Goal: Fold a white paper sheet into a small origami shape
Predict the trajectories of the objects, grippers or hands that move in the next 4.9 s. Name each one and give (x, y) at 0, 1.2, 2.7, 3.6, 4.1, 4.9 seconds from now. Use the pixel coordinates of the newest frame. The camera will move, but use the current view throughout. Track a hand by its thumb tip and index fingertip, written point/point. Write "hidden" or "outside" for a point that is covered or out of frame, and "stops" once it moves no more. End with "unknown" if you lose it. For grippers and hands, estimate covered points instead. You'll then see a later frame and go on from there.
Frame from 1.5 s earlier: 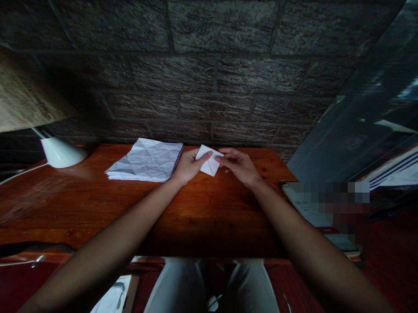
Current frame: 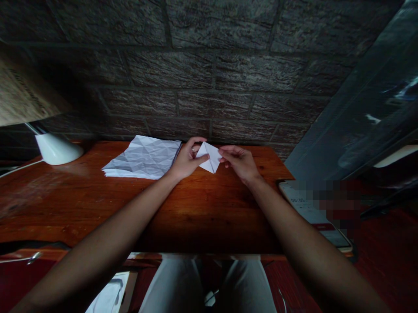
left hand: (212, 157)/(206, 142) (209, 149)/(208, 147) (214, 155)/(209, 151) (210, 148)/(209, 157) (206, 143)/(206, 153) (202, 139)/(204, 155)
right hand: (217, 151)/(219, 150) (210, 159)/(212, 160) (212, 155)/(215, 160) (216, 149)/(218, 159) (213, 153)/(216, 164) (210, 157)/(211, 163)

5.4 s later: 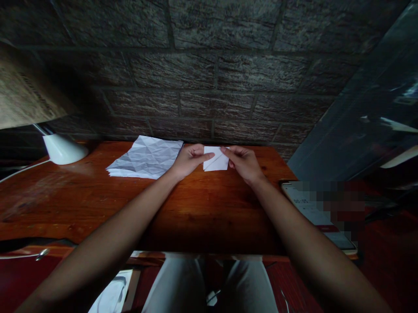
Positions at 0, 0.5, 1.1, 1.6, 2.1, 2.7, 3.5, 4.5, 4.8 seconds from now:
folded white origami paper: (216, 158) (211, 156) (216, 160) (212, 152) (208, 152) (211, 149) (211, 153) (214, 147) (218, 156)
left hand: (216, 155)/(211, 155) (213, 153)/(208, 153) (220, 165)/(215, 155) (207, 144)/(202, 144) (211, 147)/(210, 150) (204, 142)/(202, 146) (210, 146)/(207, 148) (213, 149)/(207, 139) (219, 154)/(216, 154)
right hand: (220, 148)/(221, 155) (216, 154)/(216, 153) (219, 149)/(220, 150) (215, 154)/(219, 156) (211, 159)/(213, 161) (218, 150)/(219, 154) (209, 164)/(213, 166) (214, 157)/(216, 155) (222, 146)/(221, 151)

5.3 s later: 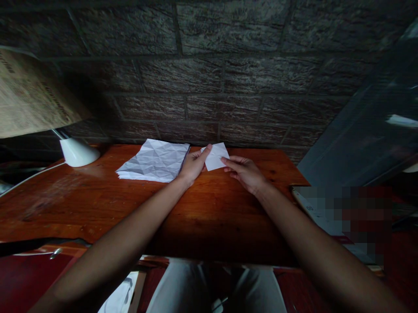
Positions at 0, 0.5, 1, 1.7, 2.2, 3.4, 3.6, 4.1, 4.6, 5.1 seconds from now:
folded white origami paper: (216, 156) (220, 152) (217, 151) (221, 148) (222, 162) (217, 173) (217, 174) (219, 175) (223, 167) (221, 169)
left hand: (213, 144)/(209, 160) (217, 142)/(211, 160) (215, 138)/(211, 162) (220, 146)/(215, 158) (223, 153)/(222, 155) (224, 155)/(222, 160) stops
right hand: (220, 159)/(222, 160) (224, 150)/(229, 169) (222, 149)/(228, 163) (226, 149)/(226, 166) (221, 155)/(223, 163) (214, 168)/(216, 175) (214, 167)/(217, 175) (215, 170)/(216, 174) (220, 161)/(219, 163) (224, 155)/(224, 157)

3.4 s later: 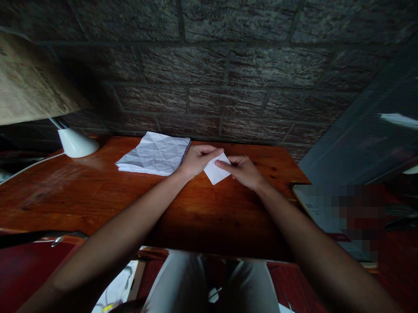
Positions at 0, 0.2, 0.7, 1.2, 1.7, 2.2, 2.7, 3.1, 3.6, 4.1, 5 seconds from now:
folded white origami paper: (218, 168) (218, 168) (220, 170) (225, 161) (222, 164) (221, 155) (218, 156) (217, 156) (222, 149) (222, 149) (222, 155)
left hand: (226, 149)/(223, 155) (225, 149)/(222, 157) (228, 153)/(222, 156) (225, 149)/(220, 156) (225, 151)/(222, 155) (222, 146)/(219, 155) (216, 137)/(214, 154) (215, 135)/(213, 155) (221, 142)/(214, 153) (221, 143)/(218, 150) (224, 148)/(223, 149)
right hand: (215, 162)/(216, 169) (215, 162)/(217, 169) (216, 164)/(217, 169) (221, 155)/(220, 157) (226, 149)/(225, 152) (229, 143)/(230, 148) (226, 145)/(230, 164) (225, 147)/(231, 164) (233, 141)/(234, 159) (230, 144)/(229, 155) (223, 152)/(223, 154)

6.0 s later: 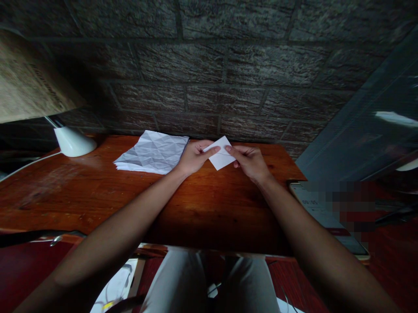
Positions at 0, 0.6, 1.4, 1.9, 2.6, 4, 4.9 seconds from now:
folded white origami paper: (221, 153) (217, 161) (219, 157) (225, 153) (220, 147) (218, 150) (212, 155)
left hand: (222, 147)/(221, 148) (222, 144)/(220, 148) (221, 144)/(219, 151) (221, 145)/(214, 161) (218, 142)/(214, 146) (222, 151)/(220, 146) (218, 140)/(216, 150)
right hand: (225, 146)/(222, 153) (217, 151)/(219, 162) (222, 148)/(222, 156) (228, 143)/(228, 151) (223, 148)/(225, 149) (216, 156)/(219, 160) (219, 153)/(224, 161)

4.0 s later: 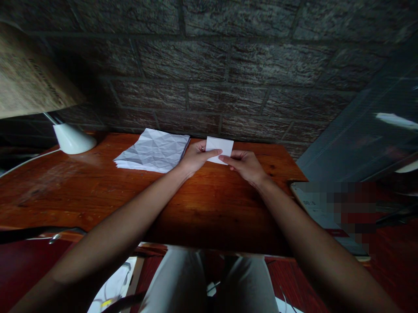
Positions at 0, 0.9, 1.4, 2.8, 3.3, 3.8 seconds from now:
folded white origami paper: (219, 150) (214, 155) (218, 160) (223, 154) (227, 153) (227, 153)
left hand: (223, 152)/(221, 146) (219, 140)/(218, 150) (221, 142)/(212, 160) (223, 151)/(221, 155) (219, 140)/(206, 159) (222, 145)/(215, 153)
right hand: (218, 157)/(220, 160) (220, 153)/(225, 162) (213, 162)/(217, 168) (219, 159)/(222, 160) (221, 158)/(224, 158) (222, 155)/(224, 156)

